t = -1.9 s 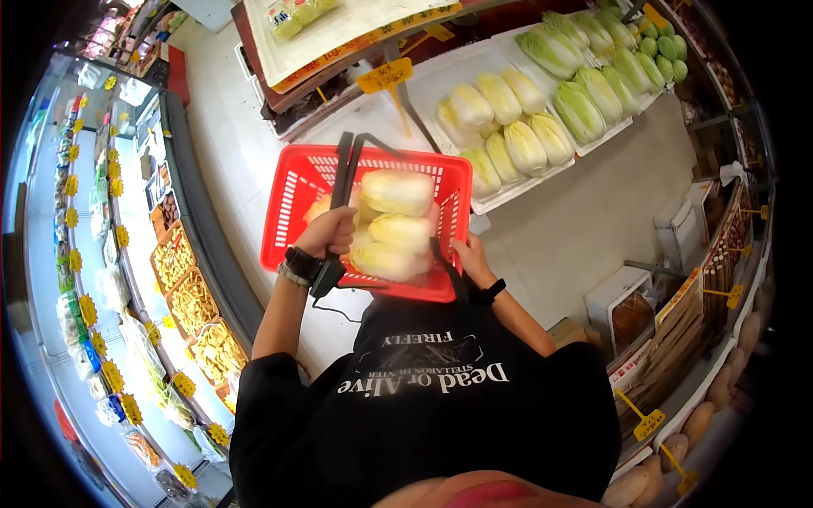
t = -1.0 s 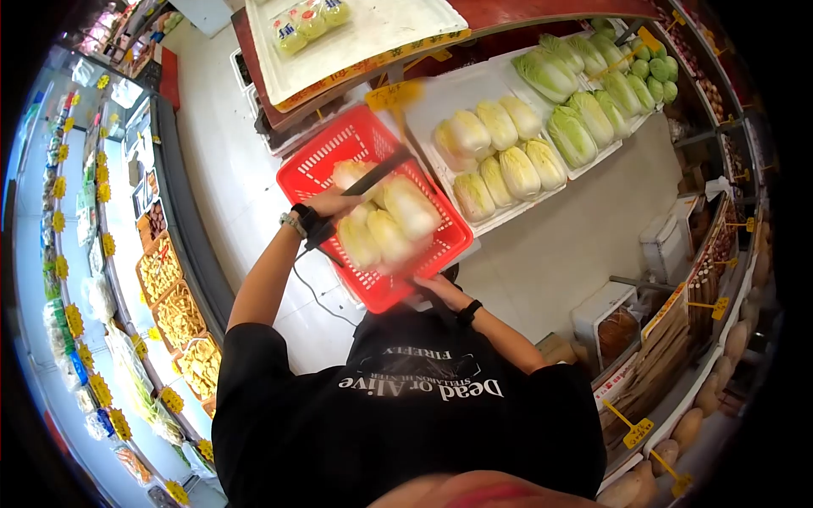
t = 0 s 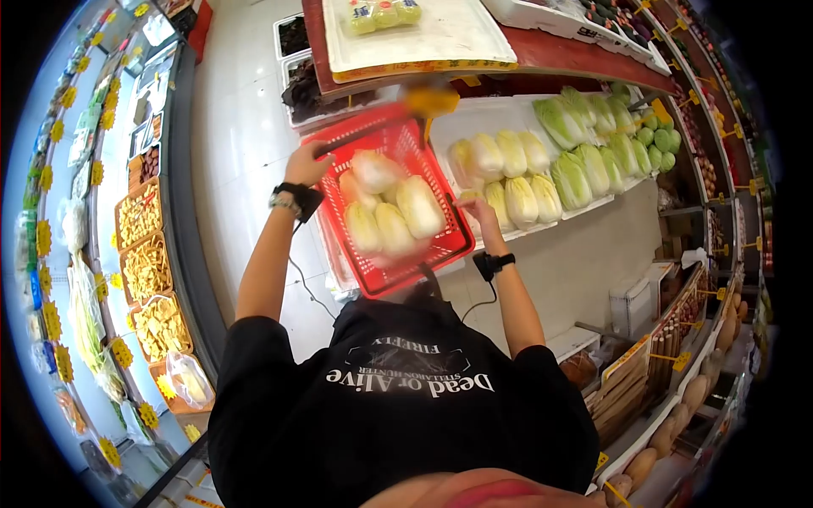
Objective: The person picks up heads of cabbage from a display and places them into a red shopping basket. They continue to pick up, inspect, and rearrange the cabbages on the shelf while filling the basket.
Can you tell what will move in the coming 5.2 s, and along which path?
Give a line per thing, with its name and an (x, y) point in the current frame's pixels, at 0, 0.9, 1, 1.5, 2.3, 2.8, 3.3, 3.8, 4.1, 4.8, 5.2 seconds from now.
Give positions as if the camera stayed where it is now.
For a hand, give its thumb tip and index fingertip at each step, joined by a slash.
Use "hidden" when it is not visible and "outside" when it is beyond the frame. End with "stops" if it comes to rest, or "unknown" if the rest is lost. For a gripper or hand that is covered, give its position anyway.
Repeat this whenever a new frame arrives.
pale yellow napa cabbage: (521, 202) (520, 196) (520, 195) (522, 195) (365, 180) (340, 179) (347, 185) stops
pale yellow napa cabbage: (486, 155) (486, 155) (486, 155) (486, 155) (486, 155) (486, 155) (486, 155) (482, 150) (482, 151) (387, 148) (394, 153)
left hand: (333, 155)/(326, 145) (366, 283)/(345, 270) (365, 284)/(345, 270) (366, 284)/(348, 270) (373, 287)/(348, 271) (373, 287)/(347, 268) (369, 287)/(348, 272) (362, 286)/(345, 275) (361, 286)/(343, 275) (367, 285)/(351, 277) (369, 287)/(350, 273)
right hand: (476, 198)/(459, 204) (508, 207)/(536, 195) (509, 209)/(536, 195) (513, 211)/(538, 191) (363, 192)/(373, 172) (325, 195)/(354, 169) (428, 161)/(432, 159) (472, 166)/(492, 140) (476, 164)/(492, 138) (387, 166)/(397, 128) (390, 162)/(386, 140)

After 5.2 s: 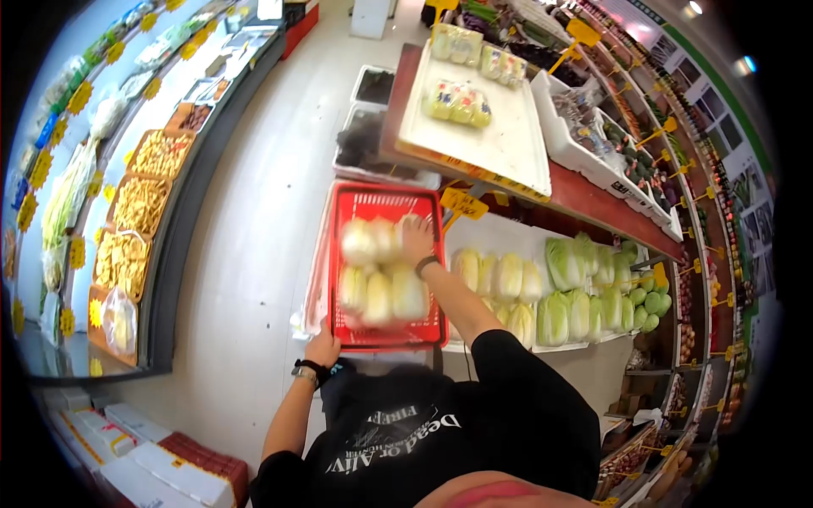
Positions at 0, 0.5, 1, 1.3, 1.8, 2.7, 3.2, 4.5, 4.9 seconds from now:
pale yellow napa cabbage: (521, 323) (521, 323) (520, 320) (519, 317) (458, 288) (386, 282) stops
pale yellow napa cabbage: (509, 277) (509, 277) (509, 277) (509, 277) (509, 277) (509, 277) (509, 270) (388, 210) (381, 218)
right hand: (405, 240)/(410, 219) (492, 272)/(510, 255) (513, 324)/(536, 319) (511, 327)/(539, 314) (460, 296)/(480, 272) (458, 264)/(470, 250) (498, 279)/(527, 270) (376, 226)/(399, 197) (369, 230)/(381, 205)

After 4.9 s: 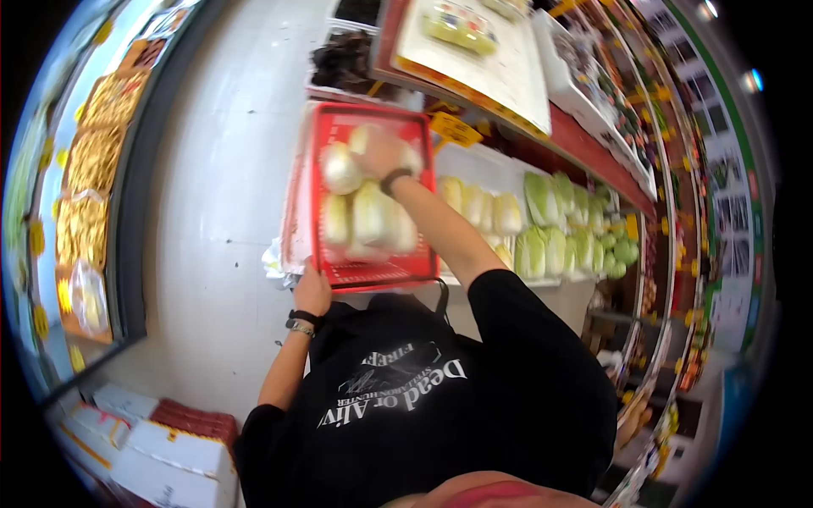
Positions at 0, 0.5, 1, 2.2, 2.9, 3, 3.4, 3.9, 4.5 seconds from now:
red shopping basket: (373, 199) (362, 197) (353, 196) (367, 198) (356, 197) (355, 196) (356, 200) (363, 197) (368, 196)
pale yellow napa cabbage: (507, 213) (507, 213) (504, 209) (406, 203) (413, 205) stops
pale yellow napa cabbage: (505, 263) (505, 263) (505, 263) (505, 263) (507, 259) (503, 258) (501, 258) (521, 249) (339, 214)
left hand: (323, 274)/(311, 259) (325, 270)/(313, 255) (322, 267)/(310, 259) (323, 270)/(311, 262) (320, 267)/(307, 264) (323, 268)/(311, 265) (321, 267)/(309, 266) (327, 270)/(306, 255) (347, 260)/(321, 233)
right hand: (355, 155)/(369, 128) (499, 192)/(515, 185) (500, 216)/(521, 209) (412, 210)/(434, 185) (498, 266)/(512, 262) (495, 267)/(512, 262) (493, 269)/(513, 252) (527, 253)/(528, 240) (339, 217)/(348, 202)

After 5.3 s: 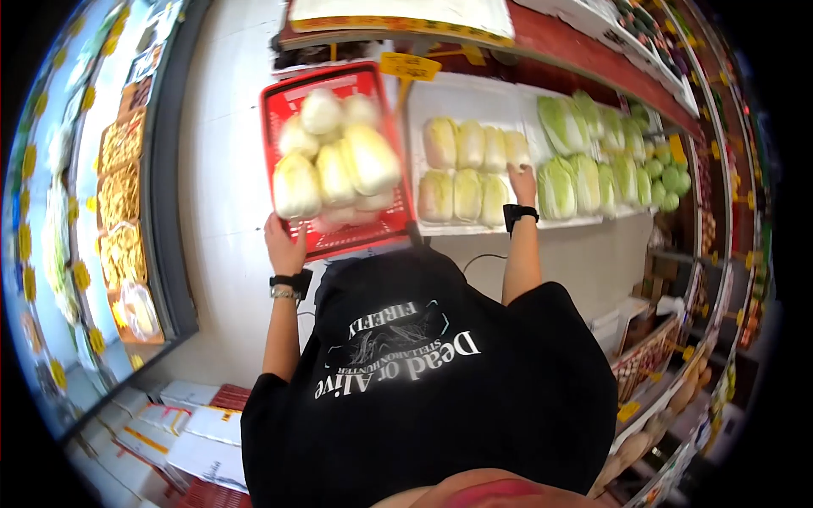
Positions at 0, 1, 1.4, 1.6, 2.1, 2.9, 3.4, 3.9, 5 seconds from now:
pale yellow napa cabbage: (494, 201) (497, 196) (514, 187) (447, 169) (321, 163) stops
pale yellow napa cabbage: (466, 196) (466, 196) (466, 196) (466, 196) (466, 196) (468, 193) (469, 192) (454, 142) (357, 89)
left hand: (303, 226)/(279, 209) (329, 251)/(300, 231) (327, 250)/(300, 233) (337, 241)/(311, 222) (319, 185)/(343, 186) (324, 183)/(338, 192) (316, 180)/(336, 193) (339, 216)/(333, 209) (342, 254)/(331, 238)
right hand: (507, 164)/(522, 166) (490, 202)/(506, 204) (516, 194)/(514, 185) (455, 198)/(464, 161) (318, 157)/(336, 165) (460, 196)/(486, 194) (462, 197)/(481, 193) (462, 145)/(454, 139) (355, 73)/(372, 63)

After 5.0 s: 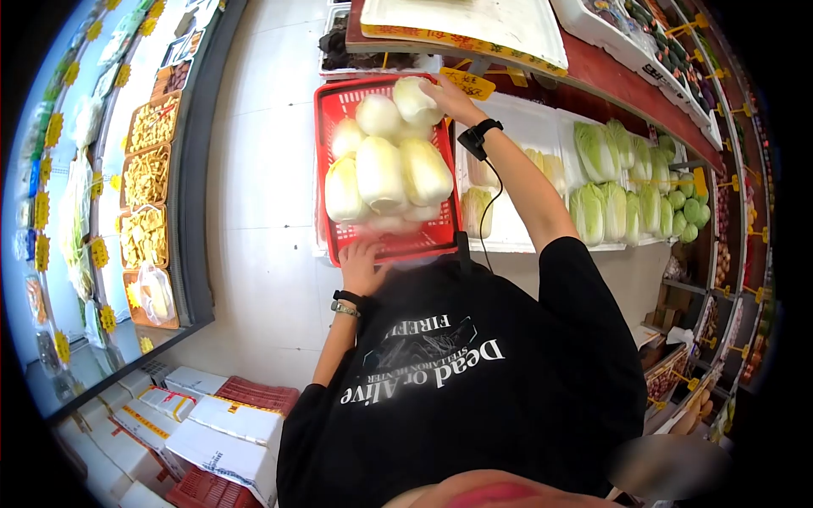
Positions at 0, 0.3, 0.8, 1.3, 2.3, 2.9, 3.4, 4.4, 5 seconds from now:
pale yellow napa cabbage: (417, 100) (427, 101) (418, 95) (327, 107) (337, 104) stops
pale yellow napa cabbage: (476, 212) (476, 212) (476, 212) (476, 212) (476, 212) (478, 208) (499, 199) (406, 94) (409, 92)
right hand: (420, 86)/(433, 77) (431, 106)/(444, 88) (413, 112)/(429, 82) (328, 132)/(319, 95) (486, 135)/(491, 125) (465, 213)/(493, 197) (498, 200)/(509, 181) (403, 108)/(413, 65) (411, 104)/(422, 69)

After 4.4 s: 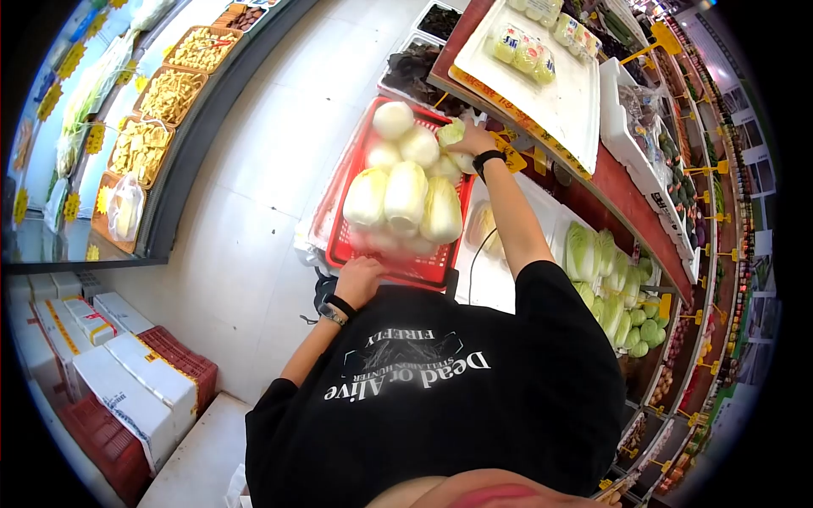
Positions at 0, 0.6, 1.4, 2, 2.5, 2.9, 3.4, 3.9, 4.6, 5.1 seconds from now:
red shopping basket: (401, 197) (405, 195) (413, 195) (424, 196) (426, 193) (414, 197) (413, 200) (417, 203) stops
pale yellow napa cabbage: (455, 140) (461, 139) (468, 145) stops
pale yellow napa cabbage: (483, 226) (483, 226) (483, 226) (489, 220) (479, 214) (491, 233) (458, 184) (442, 181) stops
left hand: (378, 279)/(383, 274) (379, 278)/(385, 268) (386, 280)/(391, 268) (395, 273)/(403, 268) (392, 265)/(401, 257) (382, 272)/(387, 265) (388, 275)/(392, 268) (389, 277)/(393, 268) (399, 279)/(403, 270) (397, 279)/(401, 272)
right hand: (447, 150)/(470, 118) (458, 150)/(479, 126) (491, 143)/(497, 139) (478, 224)/(495, 242) (463, 226)/(489, 231) (485, 237)/(487, 235) (462, 188)/(455, 193) (445, 187)/(455, 195) (498, 233)/(523, 235) (489, 233)/(517, 231)

